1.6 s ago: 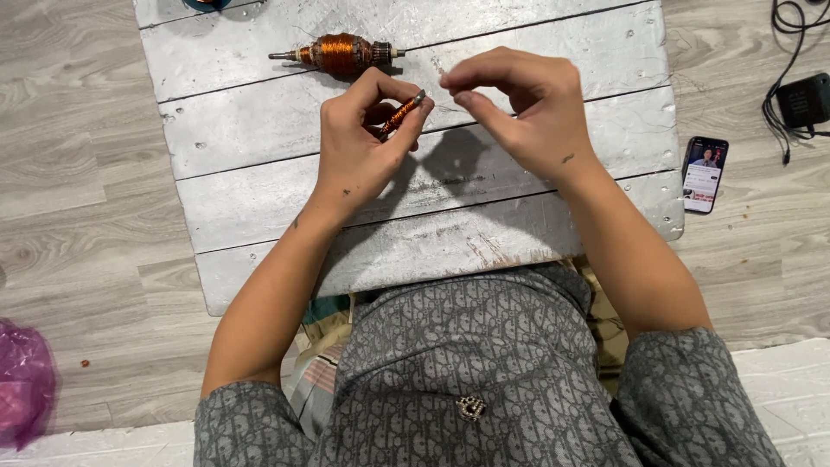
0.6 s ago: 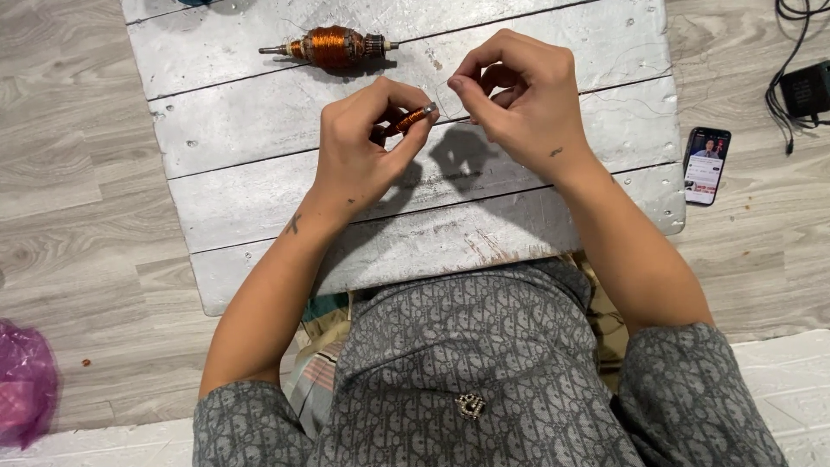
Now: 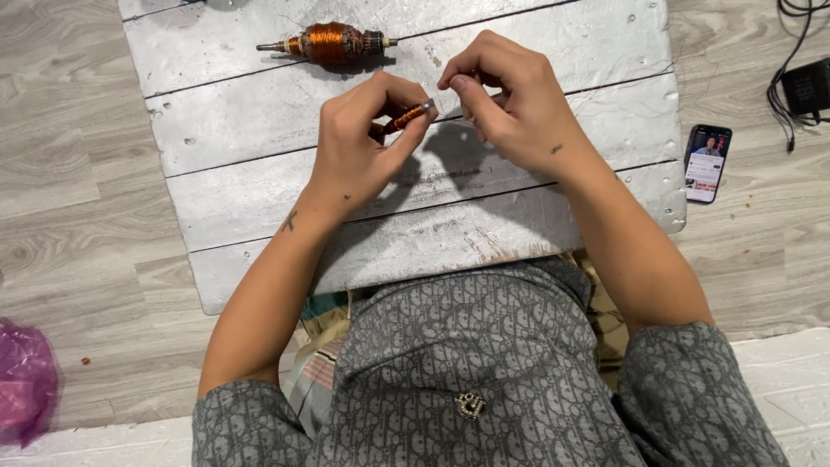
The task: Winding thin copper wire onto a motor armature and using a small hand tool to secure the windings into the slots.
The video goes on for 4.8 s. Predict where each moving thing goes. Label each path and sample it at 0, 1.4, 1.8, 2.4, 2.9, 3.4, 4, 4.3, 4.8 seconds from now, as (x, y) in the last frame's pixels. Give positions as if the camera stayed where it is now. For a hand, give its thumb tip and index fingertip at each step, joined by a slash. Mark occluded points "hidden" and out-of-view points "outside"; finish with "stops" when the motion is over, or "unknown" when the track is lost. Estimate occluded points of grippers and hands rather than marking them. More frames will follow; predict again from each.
thin metal rod wound with copper wire: (410, 117) (428, 120) (429, 120) (428, 123) (418, 117) (416, 123) (421, 123) (424, 128) (413, 123)
left hand: (431, 110)/(423, 108) (447, 122)/(434, 127) (449, 122)/(430, 125) (454, 120)/(432, 124) (448, 111)/(428, 116) (444, 119)/(428, 111) (434, 126)/(432, 90) (448, 127)/(433, 109) (441, 124)/(439, 114)
right hand: (457, 77)/(442, 86) (494, 77)/(459, 81) (464, 92)/(437, 82) (457, 97)/(441, 99) (457, 99)/(441, 83) (444, 102)/(443, 84) (436, 116)/(429, 112) (435, 126)/(430, 123) (444, 109)/(435, 107)

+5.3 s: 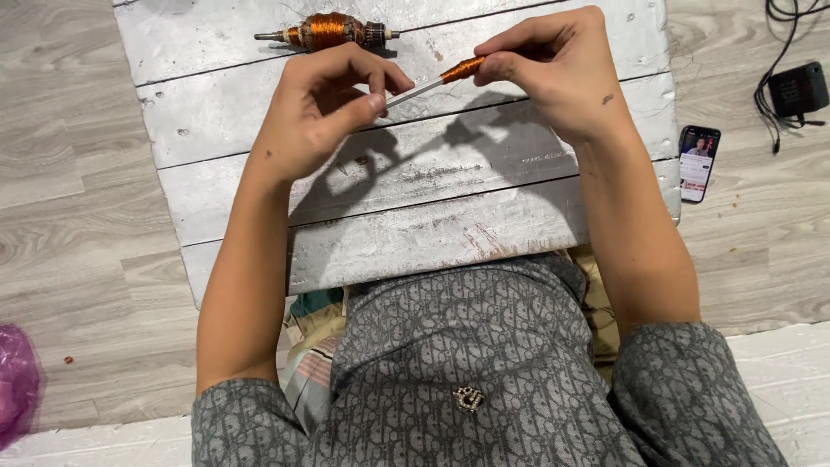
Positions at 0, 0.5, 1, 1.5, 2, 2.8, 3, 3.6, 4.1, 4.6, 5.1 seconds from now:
thin metal rod wound with copper wire: (436, 82) (441, 46) outside outside outside outside outside outside outside (431, 36) (442, 89)
left hand: (387, 99)/(384, 101) (331, 76)/(325, 69) (355, 73)/(379, 55) (493, 52)/(481, 25) (506, 94)/(511, 90) (519, 85)/(497, 60) (499, 64)/(493, 63) (492, 62)/(493, 58) (512, 92)/(493, 59) (427, 192)/(465, 115) (451, 100)/(448, 83)
right hand: (475, 63)/(476, 54) (502, 29)/(499, 25) outside (519, 4)/outside outside outside outside outside outside (487, 32)/(486, 23) (457, 84)/(453, 74)

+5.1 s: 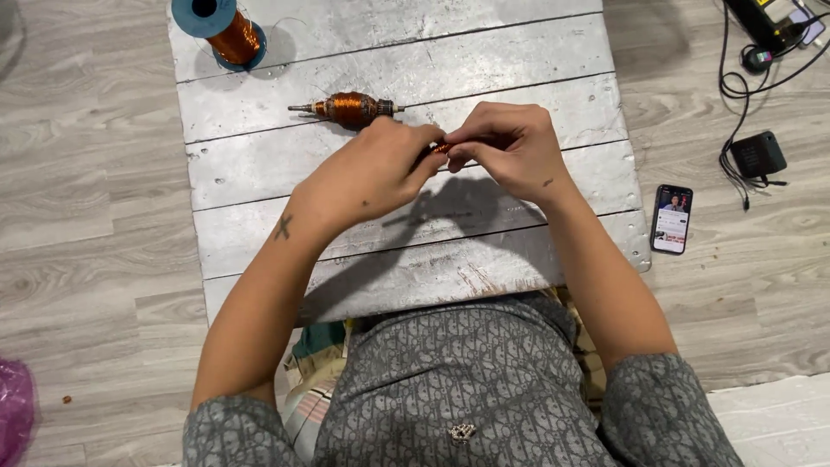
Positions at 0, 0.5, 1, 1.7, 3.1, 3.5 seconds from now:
thin metal rod wound with copper wire: (437, 149) (433, 124) (422, 107) (423, 136) (350, 81) (324, 70)
left hand: (444, 158)/(443, 144) (432, 124)/(444, 111) (424, 119)/(423, 107) (425, 142)/(422, 141) (354, 85)/(362, 104) (331, 73)/(339, 93)
right hand: (449, 145)/(446, 138) (448, 129)/(446, 125) (438, 135)/(444, 143) (436, 148)/(434, 148) (486, 117)/(486, 110) (615, 75)/(616, 50)

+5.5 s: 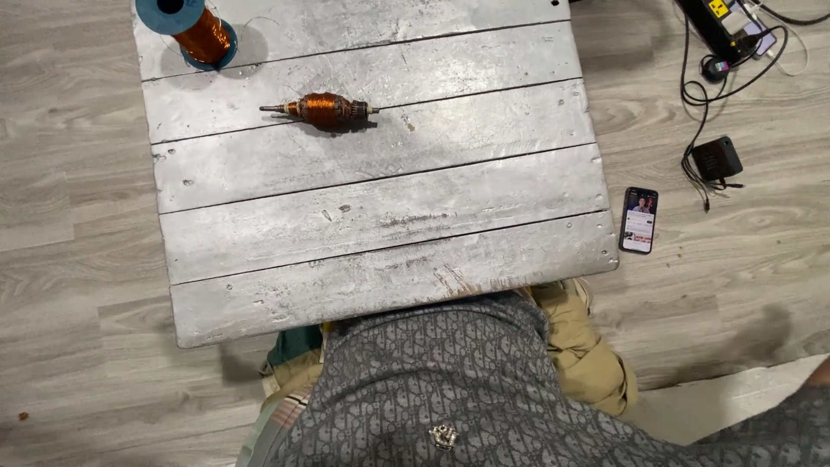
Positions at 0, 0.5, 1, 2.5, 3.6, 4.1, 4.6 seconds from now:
thin metal rod wound with copper wire: hidden hidden hidden (385, 176) (386, 189) (381, 191) (377, 160)

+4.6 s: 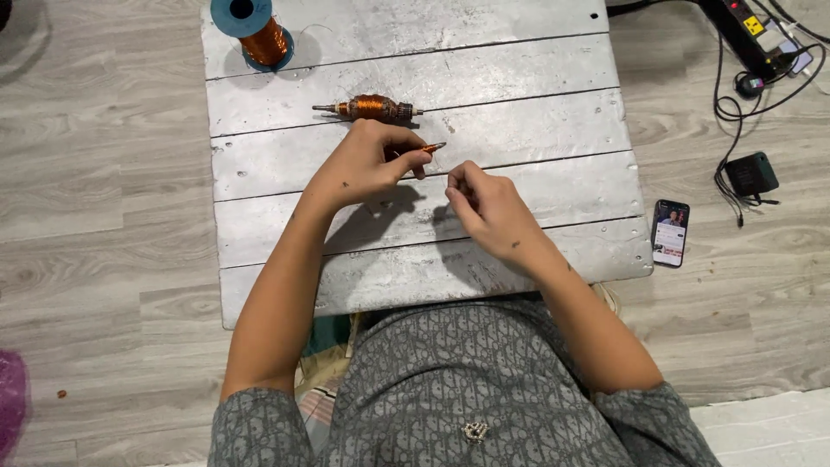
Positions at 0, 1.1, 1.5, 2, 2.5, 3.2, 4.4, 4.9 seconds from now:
thin metal rod wound with copper wire: (423, 150) (423, 153) (429, 185) (413, 161) (402, 134) (419, 154) (409, 126) (428, 176)
left hand: (428, 154)/(432, 158) (428, 159)/(430, 167) (430, 186)/(432, 195) (415, 165)/(418, 172) (410, 145)/(414, 138) (422, 158)/(420, 155) (410, 132)/(413, 141) (426, 173)/(427, 185)
right hand: (452, 192)/(449, 194) (439, 181)/(436, 179) (435, 152)/(437, 147) (422, 158)/(419, 158) (425, 161)/(421, 159) (433, 132)/(431, 132) (427, 141)/(419, 141) (430, 130)/(427, 131)

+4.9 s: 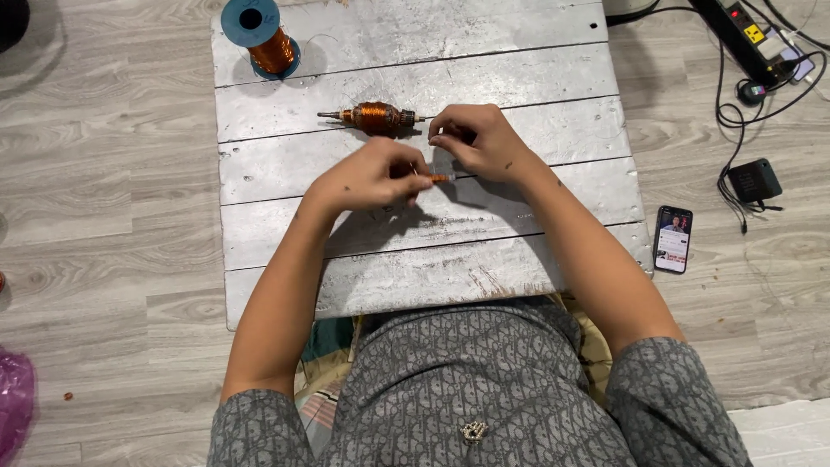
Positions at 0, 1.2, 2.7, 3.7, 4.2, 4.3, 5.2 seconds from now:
thin metal rod wound with copper wire: (432, 179) (422, 149) (403, 134) (422, 172) (413, 124) (418, 135) (434, 176)
left hand: (430, 176)/(431, 188) (424, 152)/(425, 160) (405, 143)/(402, 162) (422, 193)/(419, 192) (406, 130)/(407, 139) (415, 137)/(414, 141) (434, 176)/(433, 188)
right hand: (434, 135)/(431, 135) (431, 145)/(428, 146) (424, 158)/(418, 157) (431, 129)/(430, 126) (429, 149)/(429, 149) (431, 149)/(431, 146) (438, 142)/(439, 138)

